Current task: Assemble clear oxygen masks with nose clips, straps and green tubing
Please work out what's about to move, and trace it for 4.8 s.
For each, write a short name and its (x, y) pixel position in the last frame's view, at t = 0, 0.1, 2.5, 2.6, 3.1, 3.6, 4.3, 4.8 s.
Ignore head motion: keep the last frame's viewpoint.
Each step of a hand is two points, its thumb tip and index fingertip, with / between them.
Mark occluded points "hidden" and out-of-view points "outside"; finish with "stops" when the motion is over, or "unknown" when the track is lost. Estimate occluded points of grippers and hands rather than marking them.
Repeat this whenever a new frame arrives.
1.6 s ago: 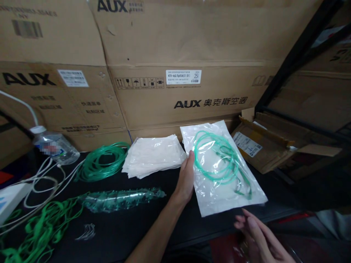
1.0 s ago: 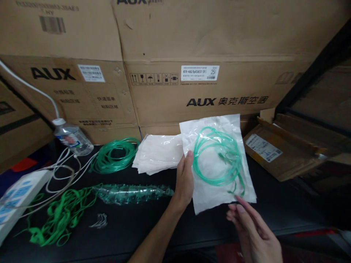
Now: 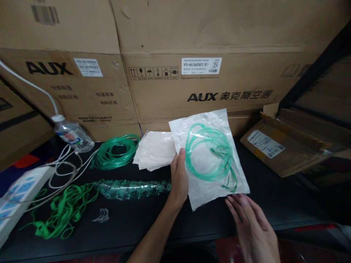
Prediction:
white and clear plastic pouch: (208, 159) (209, 160) (166, 147) (168, 148) (164, 151) (170, 147) (167, 149) (167, 149)
coil of green tubing: (208, 153) (209, 154) hidden hidden hidden (232, 212) (219, 210) (215, 199)
clear oxygen mask: (221, 153) (221, 153) hidden hidden hidden (224, 186) (208, 192) (204, 176)
green elastic strap: (231, 179) (230, 179) hidden hidden hidden (252, 230) (231, 212) hidden
left hand: (183, 148)/(190, 145) (184, 149)/(191, 148) (179, 123)/(177, 123) (180, 126)/(180, 125) (183, 153)/(186, 145) (176, 146)/(177, 139) (204, 210)/(195, 192) (193, 193)/(193, 174)

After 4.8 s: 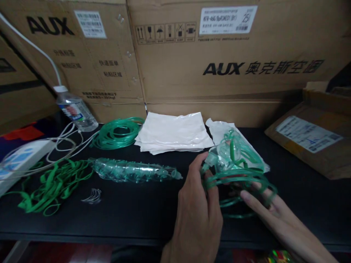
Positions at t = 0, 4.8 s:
coil of green tubing: (239, 191) (119, 132)
left hand: (207, 180)/(207, 156) (94, 123)/(92, 123)

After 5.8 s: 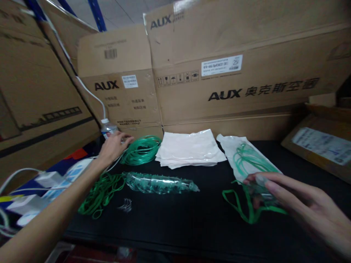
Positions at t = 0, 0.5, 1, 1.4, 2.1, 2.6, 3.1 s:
clear oxygen mask: (262, 191) (242, 199) (239, 208) (233, 203) (232, 211) (237, 194) (239, 202)
green elastic strap: (241, 205) (235, 212) (229, 206) (233, 219) (237, 241) (239, 226) (229, 221)
left hand: (134, 138)/(131, 139) (238, 231)/(233, 212) (228, 211)/(235, 218) (227, 205)/(229, 219) (229, 208)/(233, 224) (225, 216)/(230, 228) (231, 212)/(226, 207)
right hand: (265, 187)/(251, 180) (239, 190)/(229, 186) (238, 225)/(240, 202) (247, 224)/(239, 207) (251, 227)/(233, 214) (248, 195)/(246, 195) (249, 204)/(256, 207)

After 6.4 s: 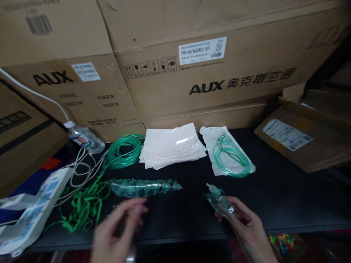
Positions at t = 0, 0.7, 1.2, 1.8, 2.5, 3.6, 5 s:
clear oxygen mask: (220, 202) (204, 234) (195, 209) (191, 220) (193, 218) (191, 218) (197, 213)
metal nose clip: (231, 210) (204, 242) (191, 215) (186, 219) (189, 213) stops
left hand: (135, 210)/(139, 204) (202, 216)/(201, 230) (189, 214)/(195, 206) (184, 222)/(190, 220) (185, 214)/(185, 210) (185, 216)/(188, 217) (188, 216)/(190, 222)
right hand: (221, 209)/(218, 203) (211, 240)/(201, 212) (199, 217)/(203, 203) (191, 226)/(187, 218) (192, 218)/(189, 218) (194, 223)/(185, 210) (194, 216)/(189, 201)

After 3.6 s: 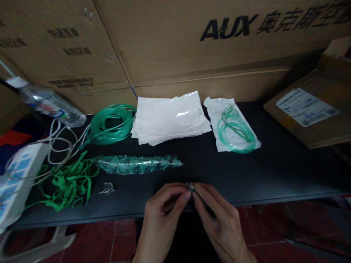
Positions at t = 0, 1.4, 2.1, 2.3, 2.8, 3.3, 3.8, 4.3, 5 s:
clear oxygen mask: (195, 196) (201, 190) (200, 177) (190, 165) (178, 164) (178, 160) (178, 161) (174, 160) (179, 165)
metal nose clip: (191, 188) (192, 190) (169, 188) (171, 186) (168, 187) stops
left hand: (188, 194)/(191, 194) (191, 194)/(192, 198) (171, 187)/(171, 191) (171, 186)/(172, 189) (154, 182)/(158, 176) (167, 161)/(169, 155) (166, 162)/(170, 155) (166, 161)/(170, 152) (83, 159)/(89, 153)
right hand: (197, 199)/(189, 189) (197, 193)/(192, 178) (198, 181)/(196, 169) (188, 169)/(182, 158) (180, 166)/(172, 154) (181, 160)/(180, 146) (177, 162)/(175, 151) (179, 165)/(173, 152) (180, 171)/(178, 156)

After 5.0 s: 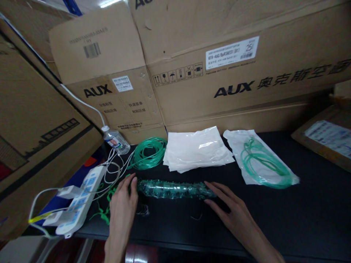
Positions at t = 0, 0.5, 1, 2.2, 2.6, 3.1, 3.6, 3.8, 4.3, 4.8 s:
clear oxygen mask: (207, 192) (215, 195) stops
metal nose clip: (196, 218) (196, 218) (194, 221) (185, 227) (185, 222) (164, 216) (155, 222) (156, 222) (155, 228) (157, 229)
nested stack of clear masks: (171, 190) (179, 192) stops
left hand: (135, 179)/(136, 175) (142, 181)/(143, 177) (146, 193)/(147, 186) (182, 230)/(187, 231) (179, 229)/(184, 226) (160, 225)/(164, 219) (145, 224)/(152, 223) (150, 227)/(154, 223) (147, 229)/(154, 229) (152, 232)/(156, 225)
right hand: (209, 199)/(205, 183) (212, 216)/(205, 207) (202, 223)/(195, 224) (188, 232)/(179, 216) (188, 229)/(180, 210) (175, 221)/(168, 218) (165, 218)/(153, 225) (162, 220)/(154, 229) (158, 225)/(153, 233) (161, 226)/(158, 232)

